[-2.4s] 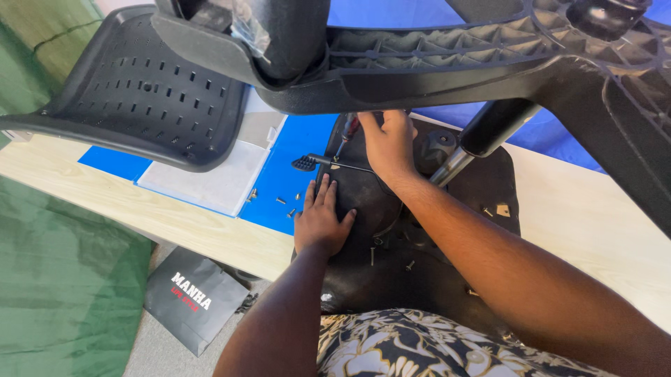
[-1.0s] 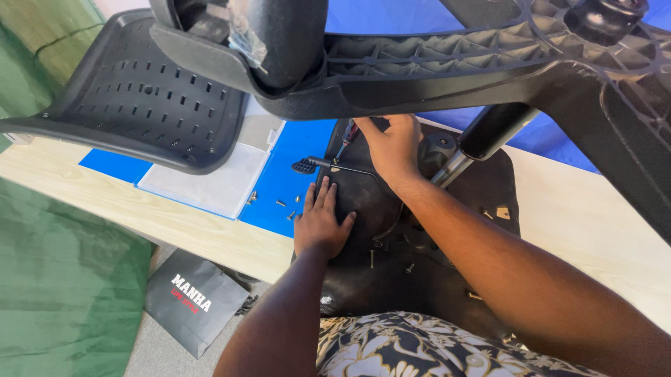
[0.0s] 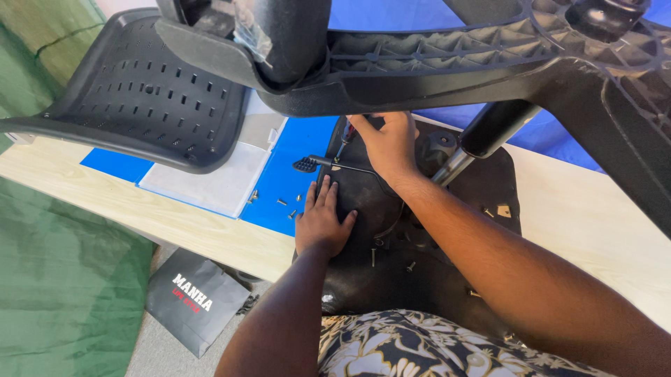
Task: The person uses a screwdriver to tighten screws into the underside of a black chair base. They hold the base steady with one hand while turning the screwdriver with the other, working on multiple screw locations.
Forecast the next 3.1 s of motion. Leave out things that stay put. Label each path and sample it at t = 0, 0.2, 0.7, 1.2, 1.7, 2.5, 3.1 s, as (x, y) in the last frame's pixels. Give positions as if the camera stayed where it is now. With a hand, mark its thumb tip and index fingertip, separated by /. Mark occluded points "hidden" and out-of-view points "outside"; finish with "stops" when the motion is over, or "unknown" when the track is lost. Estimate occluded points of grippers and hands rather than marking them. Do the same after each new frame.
red and black screwdriver: (348, 134) (348, 132) (348, 133) (347, 134) (361, 132) (398, 139) (387, 169)
small metal screw: (337, 160) (336, 159) (338, 161) (338, 160) (341, 161) (356, 172) (350, 200)
left hand: (353, 214)/(333, 183) (354, 214)/(333, 182) (355, 215)/(333, 183) (354, 214)/(333, 182) (355, 214)/(334, 182) (353, 208)/(330, 180) (353, 205)/(346, 198)
right hand: (350, 114)/(356, 112) (355, 113)/(359, 116) (353, 115)/(356, 118) (351, 116)/(351, 118) (377, 111)/(379, 111) (430, 111)/(426, 102) (410, 147)/(407, 131)

